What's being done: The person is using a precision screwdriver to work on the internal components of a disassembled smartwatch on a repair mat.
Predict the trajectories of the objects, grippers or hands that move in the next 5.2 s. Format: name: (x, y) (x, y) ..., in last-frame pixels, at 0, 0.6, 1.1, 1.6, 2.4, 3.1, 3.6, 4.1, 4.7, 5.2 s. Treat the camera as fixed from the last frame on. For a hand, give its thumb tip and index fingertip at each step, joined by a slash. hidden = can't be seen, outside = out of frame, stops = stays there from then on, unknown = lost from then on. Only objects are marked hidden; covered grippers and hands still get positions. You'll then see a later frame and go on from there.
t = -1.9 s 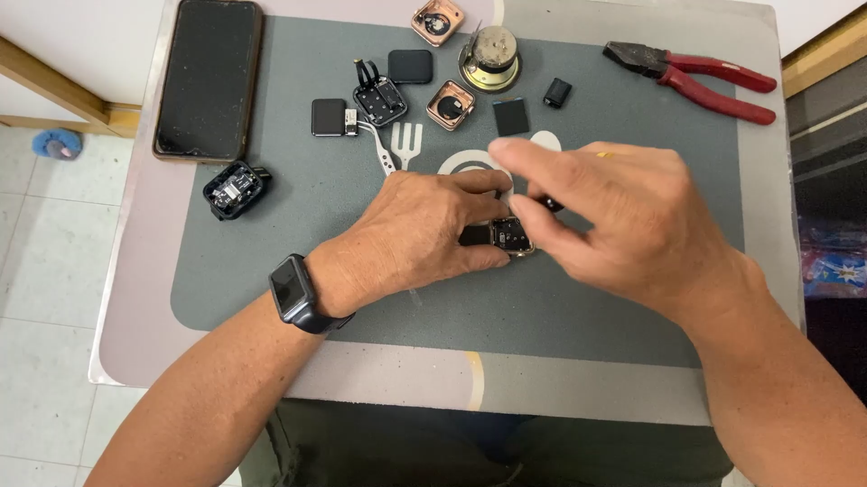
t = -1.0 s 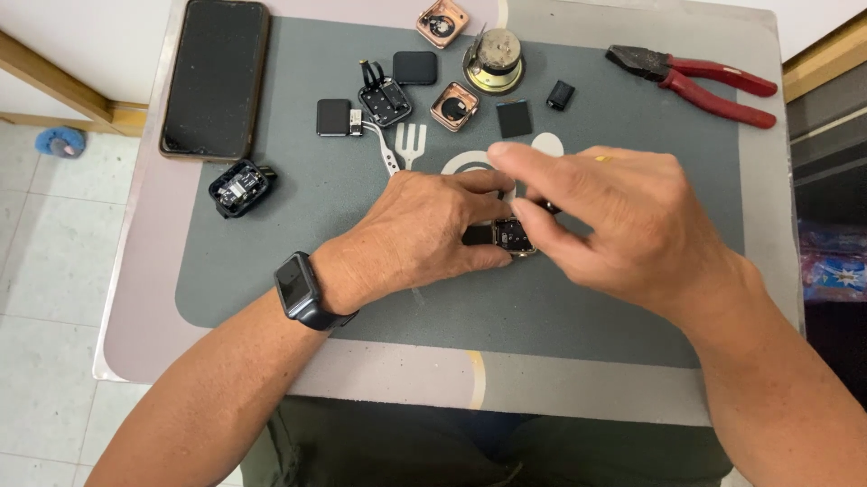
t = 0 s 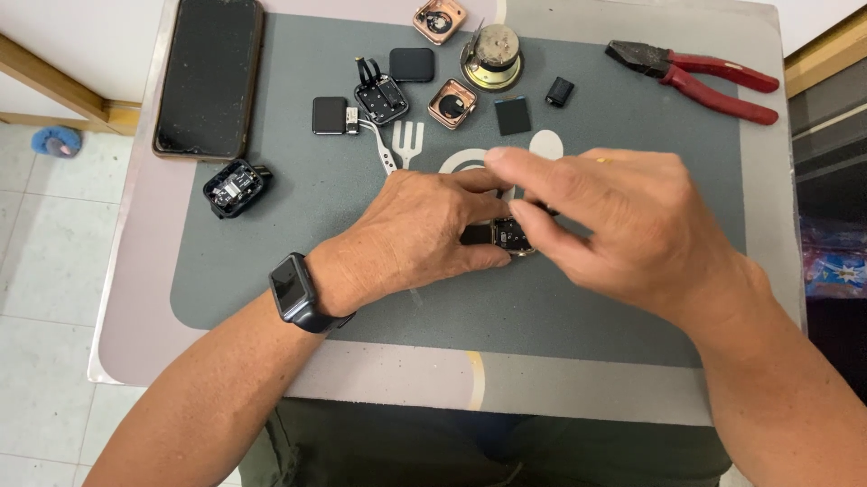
right hand: (527, 179)/(504, 167) (527, 184)/(501, 171) (537, 188)/(501, 156) (515, 175)/(512, 149) (542, 178)/(505, 146) (549, 189)/(496, 157) (547, 179)/(502, 158) (525, 186)/(506, 163) (542, 180)/(505, 161) (547, 186)/(504, 154)

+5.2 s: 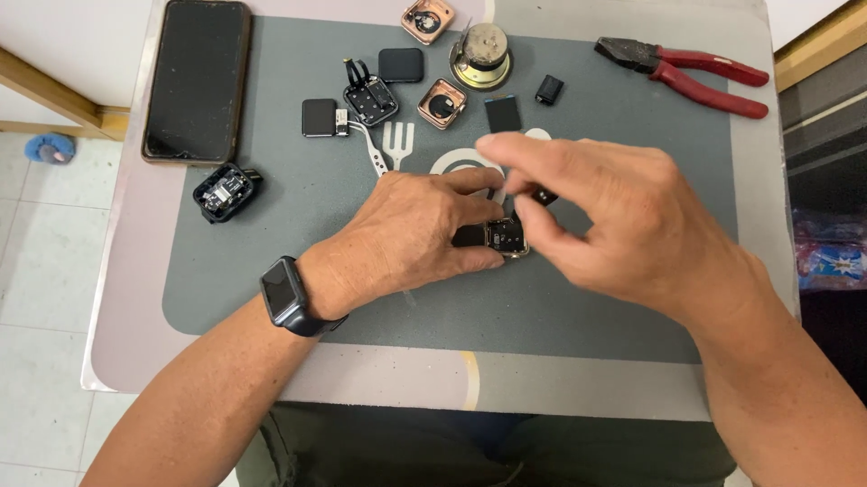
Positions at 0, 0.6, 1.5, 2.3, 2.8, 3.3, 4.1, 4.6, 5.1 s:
right hand: (536, 184)/(491, 153) (537, 185)/(490, 149) (539, 187)/(489, 156) (506, 195)/(496, 163) (537, 191)/(482, 172) (523, 182)/(489, 161) (534, 186)/(483, 169) (516, 183)/(497, 153) (537, 189)/(485, 168)

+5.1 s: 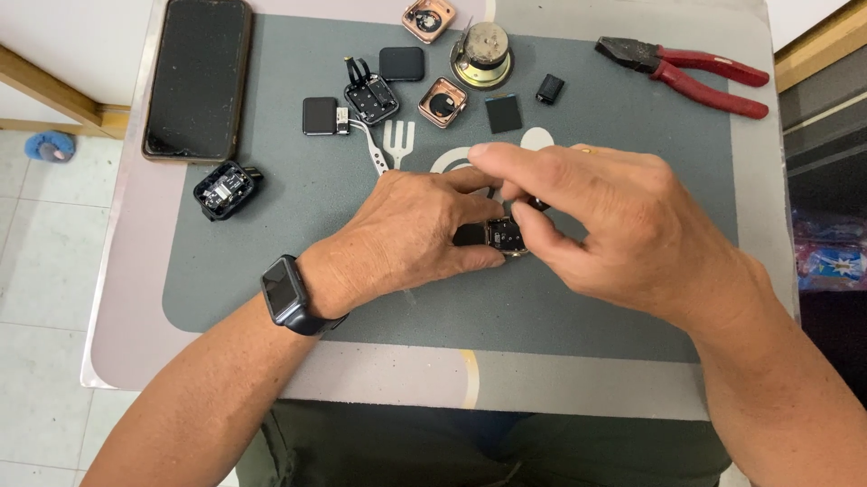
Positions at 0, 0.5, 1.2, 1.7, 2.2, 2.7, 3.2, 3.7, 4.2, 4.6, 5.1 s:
right hand: (537, 188)/(485, 166) (522, 179)/(499, 156) (539, 177)/(496, 156) (522, 168)/(508, 158) (516, 168)/(506, 164) (539, 178)/(496, 154) (534, 170)/(506, 156) (544, 184)/(499, 150) (519, 177)/(499, 151) (541, 177)/(494, 155) (501, 180)/(500, 156)

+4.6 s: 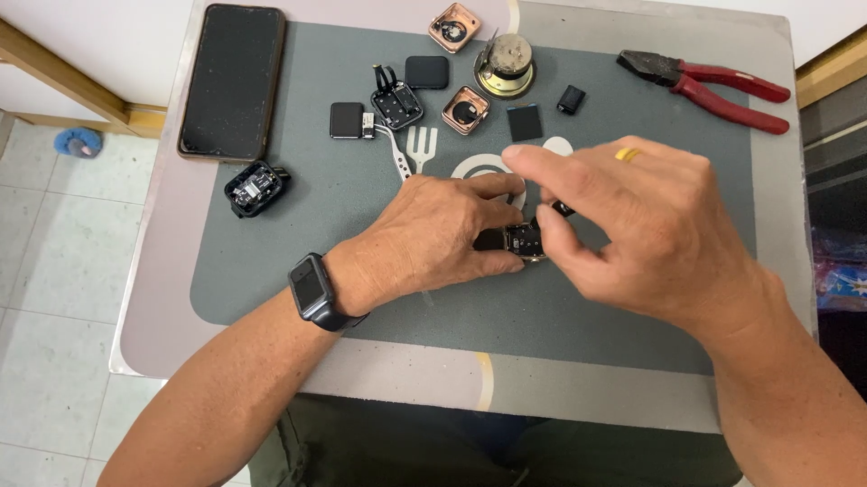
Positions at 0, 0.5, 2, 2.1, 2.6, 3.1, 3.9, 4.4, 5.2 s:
right hand: (565, 185)/(521, 162) (525, 187)/(526, 164) (560, 185)/(518, 161) (543, 178)/(531, 152) (567, 193)/(516, 158) (548, 174)/(535, 157) (571, 189)/(519, 174) (556, 177)/(531, 177) (565, 183)/(517, 173)

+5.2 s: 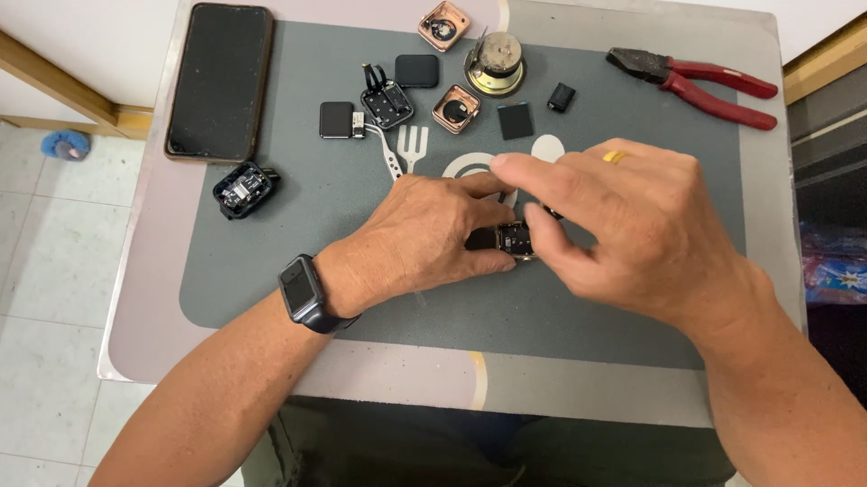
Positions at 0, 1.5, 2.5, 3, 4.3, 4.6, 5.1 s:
right hand: (556, 182)/(508, 172) (535, 184)/(497, 177) (541, 183)/(505, 166) (535, 189)/(512, 156) (522, 186)/(510, 169) (531, 187)/(506, 170) (547, 175)/(510, 159)

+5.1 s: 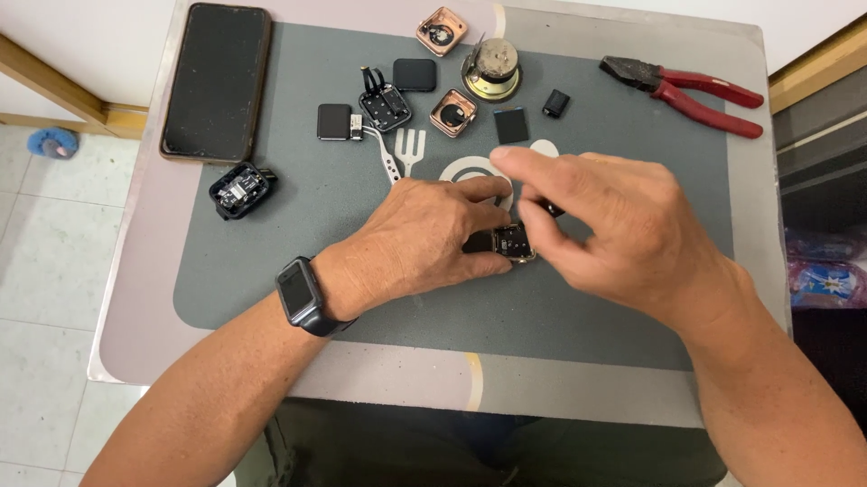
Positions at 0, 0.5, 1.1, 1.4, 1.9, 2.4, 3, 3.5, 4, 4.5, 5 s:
right hand: (542, 177)/(506, 161) (525, 190)/(502, 163) (535, 186)/(502, 168) (544, 194)/(499, 168) (546, 181)/(513, 158) (547, 184)/(505, 164) (532, 181)/(512, 163) (536, 190)/(499, 179) (536, 182)/(512, 161) (542, 197)/(496, 183) (519, 188)/(513, 166)

